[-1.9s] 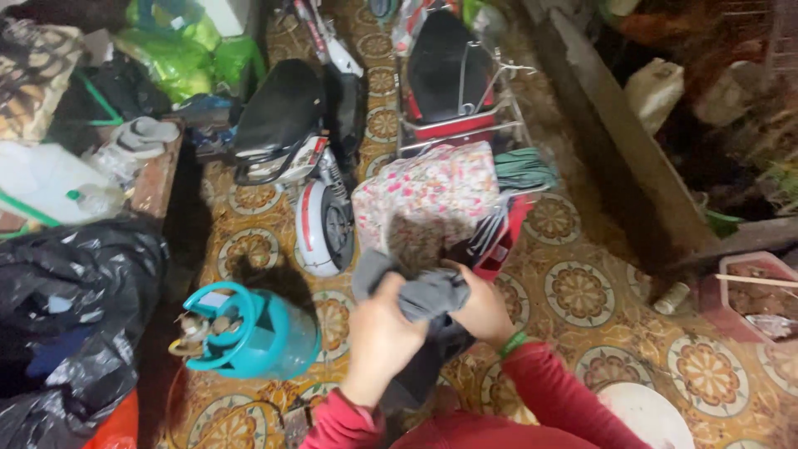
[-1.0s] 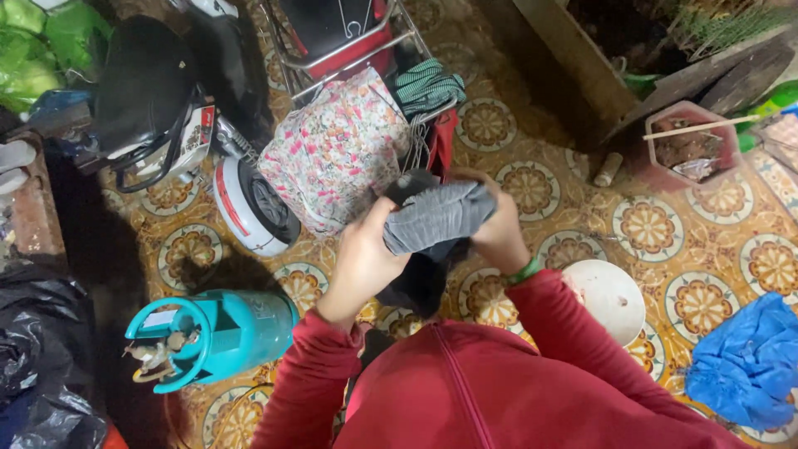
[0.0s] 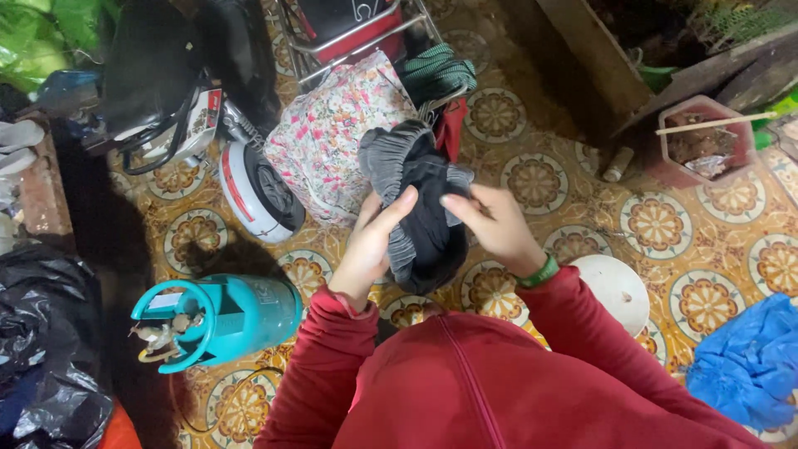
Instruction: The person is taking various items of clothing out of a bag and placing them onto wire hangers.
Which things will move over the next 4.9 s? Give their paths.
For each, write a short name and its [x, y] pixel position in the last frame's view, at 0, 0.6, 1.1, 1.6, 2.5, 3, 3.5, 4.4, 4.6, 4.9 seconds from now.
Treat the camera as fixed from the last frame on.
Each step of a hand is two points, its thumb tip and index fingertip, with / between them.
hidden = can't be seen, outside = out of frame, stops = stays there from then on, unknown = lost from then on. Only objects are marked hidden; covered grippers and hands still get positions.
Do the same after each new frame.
black shorts with grey waistband: [421, 210] [437, 217] [424, 209] [464, 225] [441, 219] [436, 201] [438, 229] [399, 265] [387, 276] [385, 262]
left hand: [404, 193]/[409, 175] [364, 200]/[360, 204] [317, 194]/[328, 180] [439, 235]/[407, 180] [370, 215]/[333, 201] [357, 214]/[365, 196] [368, 215]/[402, 199] [329, 230]/[373, 214] [323, 238]/[354, 222] [277, 277]/[293, 277]
right hand: [453, 196]/[448, 204] [502, 170]/[480, 180] [518, 177]/[525, 174] [461, 205]/[457, 189] [488, 219]/[486, 182] [500, 155]/[502, 148] [488, 178]/[478, 162] [436, 245]/[422, 220] [434, 274]/[402, 228] [489, 227]/[466, 203]

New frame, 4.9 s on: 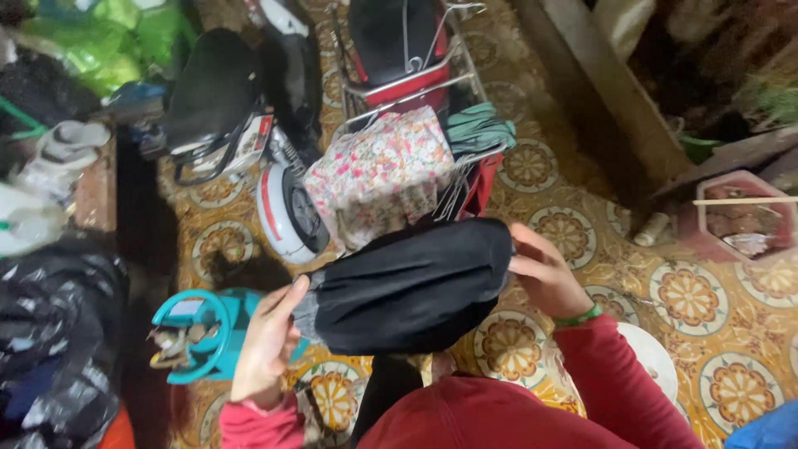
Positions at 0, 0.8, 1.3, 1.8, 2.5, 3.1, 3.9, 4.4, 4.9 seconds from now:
black shorts with grey waistband: [405, 287] [557, 192] [632, 126] [617, 64] [511, 83] [509, 72] [557, 39] [559, 91] [578, 79]
silver wire hanger: [423, 31] [423, 31] [423, 31] [423, 31] [423, 31] [411, 6] outside outside [482, 0]
left hand: [300, 291]/[315, 293] [464, 203]/[448, 172] [616, 108]/[612, 104] [552, 106]/[529, 85] [483, 78]/[467, 71] [477, 76]/[458, 78] [530, 44]/[503, 44] [527, 96]/[502, 97] [549, 84]/[520, 84]
right hand: [511, 261]/[489, 236] [776, 171]/[751, 118] [652, 149]/[680, 67] [649, 22]/outside [504, 46]/[491, 43] [464, 17]/[461, 11] outside outside outside

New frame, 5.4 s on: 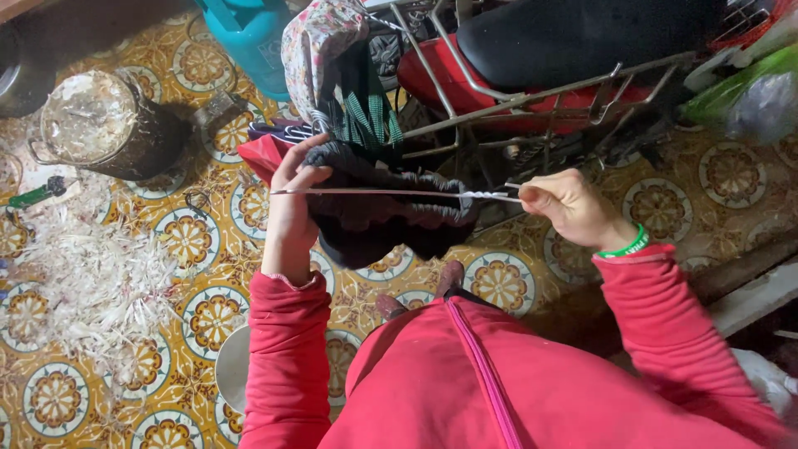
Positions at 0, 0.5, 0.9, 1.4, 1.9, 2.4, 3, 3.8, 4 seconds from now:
black shorts with grey waistband: [387, 210] [393, 199] [405, 198] [423, 212] [456, 227] [469, 223] [495, 200] [509, 188] [509, 180]
silver wire hanger: [405, 192] [419, 144] [422, 141] [444, 148] [453, 163] [464, 180] [488, 143] [497, 147] [500, 144]
left hand: [324, 173]/[326, 137] [321, 134]/[335, 101] [311, 143]/[319, 109] [296, 139]/[299, 109] [441, 185]/[426, 108] [429, 199]/[411, 201] [454, 166]/[437, 171] [481, 193]/[454, 161] [475, 197]/[455, 165]
right hand: [524, 195]/[534, 210] [538, 166]/[525, 120] [507, 126]/[487, 137] [508, 133]/[504, 146] [471, 162]/[473, 172] [519, 216]/[523, 184] [541, 166]/[554, 169] [537, 173]/[545, 161] [540, 170]/[548, 148]

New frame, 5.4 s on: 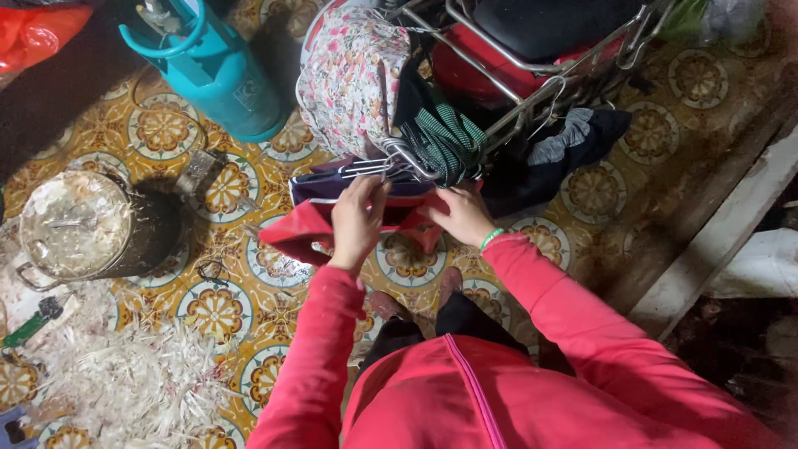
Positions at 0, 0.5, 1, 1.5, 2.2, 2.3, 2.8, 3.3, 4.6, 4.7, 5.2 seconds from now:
red garment: [368, 228] [366, 255] [427, 228] [466, 242] [509, 249] [507, 249] [502, 247] [516, 258] [597, 300] [588, 304] [587, 297]
silver wire hanger: [380, 200] [362, 223] [396, 224] [396, 111] [449, 117] [452, 117] [469, 109] stops
left hand: [387, 186]/[383, 184] [341, 216]/[335, 210] [345, 223]/[351, 210] [332, 72]/[342, 74] [415, 80]/[423, 80] [421, 74]/[428, 84] [478, 81]/[468, 107] [517, 254]/[524, 246] [576, 308]/[582, 277] [566, 296]/[571, 265] [585, 317]/[587, 288]
right hand: [426, 208]/[433, 192] [461, 183]/[455, 164] [550, 153]/[529, 156] [510, 218]/[493, 212] [557, 219]/[541, 230] [557, 219]/[535, 227] [546, 224]/[526, 226] [530, 258]/[545, 233] [621, 259]/[611, 244] [606, 270]/[597, 272] [603, 258]/[587, 250]

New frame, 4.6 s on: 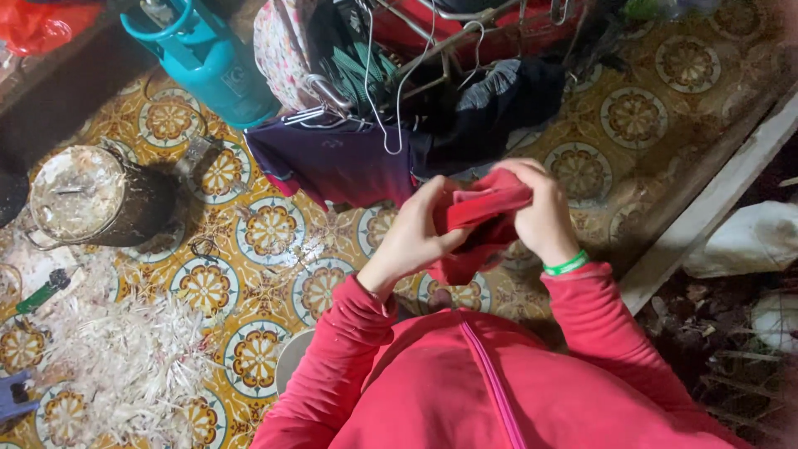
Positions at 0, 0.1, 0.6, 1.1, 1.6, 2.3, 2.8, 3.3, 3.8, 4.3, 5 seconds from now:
red garment: [480, 224] [473, 230] [468, 220] [456, 220] [454, 228] [438, 198] [415, 214] [454, 225] [434, 245] [429, 256] [442, 243]
left hand: [454, 228]/[455, 195] [448, 218]/[447, 184] [455, 232]/[452, 200] [442, 234]/[438, 206] [412, 222]/[431, 196] [292, 167]/[309, 158] [420, 230]/[413, 175] [358, 218]/[357, 210] [420, 225]/[417, 196] [394, 231]/[400, 202] [411, 239]/[409, 208]
right hand: [512, 190]/[500, 174] [497, 200]/[488, 202] [494, 189]/[480, 182] [478, 207]/[472, 179] [479, 208]/[466, 180] [626, 145]/[604, 142] [449, 221]/[428, 195] [547, 175]/[537, 189] [463, 227]/[451, 199] [435, 238]/[417, 191] [482, 187]/[461, 166]

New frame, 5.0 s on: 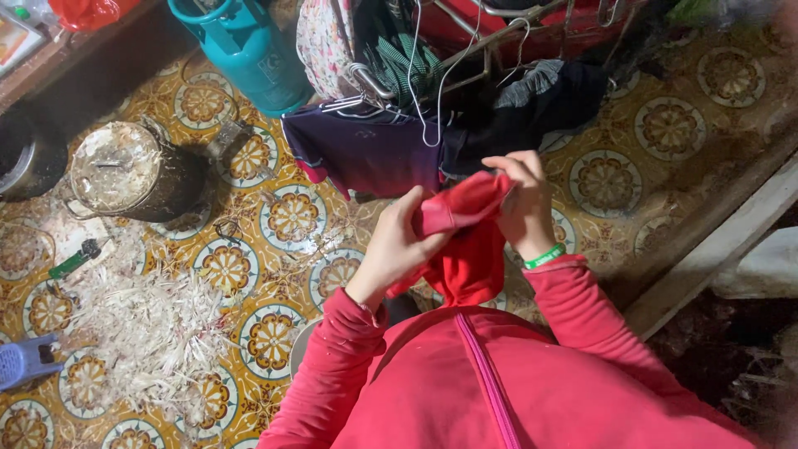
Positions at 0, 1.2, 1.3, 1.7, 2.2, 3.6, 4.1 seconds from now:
red garment: [465, 237] [456, 225] [453, 228] [440, 210] [457, 190] [490, 231] [468, 227]
left hand: [436, 229]/[436, 198] [427, 209]/[450, 192] [424, 197]/[446, 184] [390, 174]/[420, 174] [454, 238]/[408, 150] [445, 208]/[426, 206] [406, 168]/[427, 163]
right hand: [510, 185]/[490, 161] [483, 187]/[475, 157] [485, 181]/[489, 150] [544, 180]/[541, 177] [508, 158]/[489, 165] [524, 181]/[490, 176] [527, 218]/[529, 189]

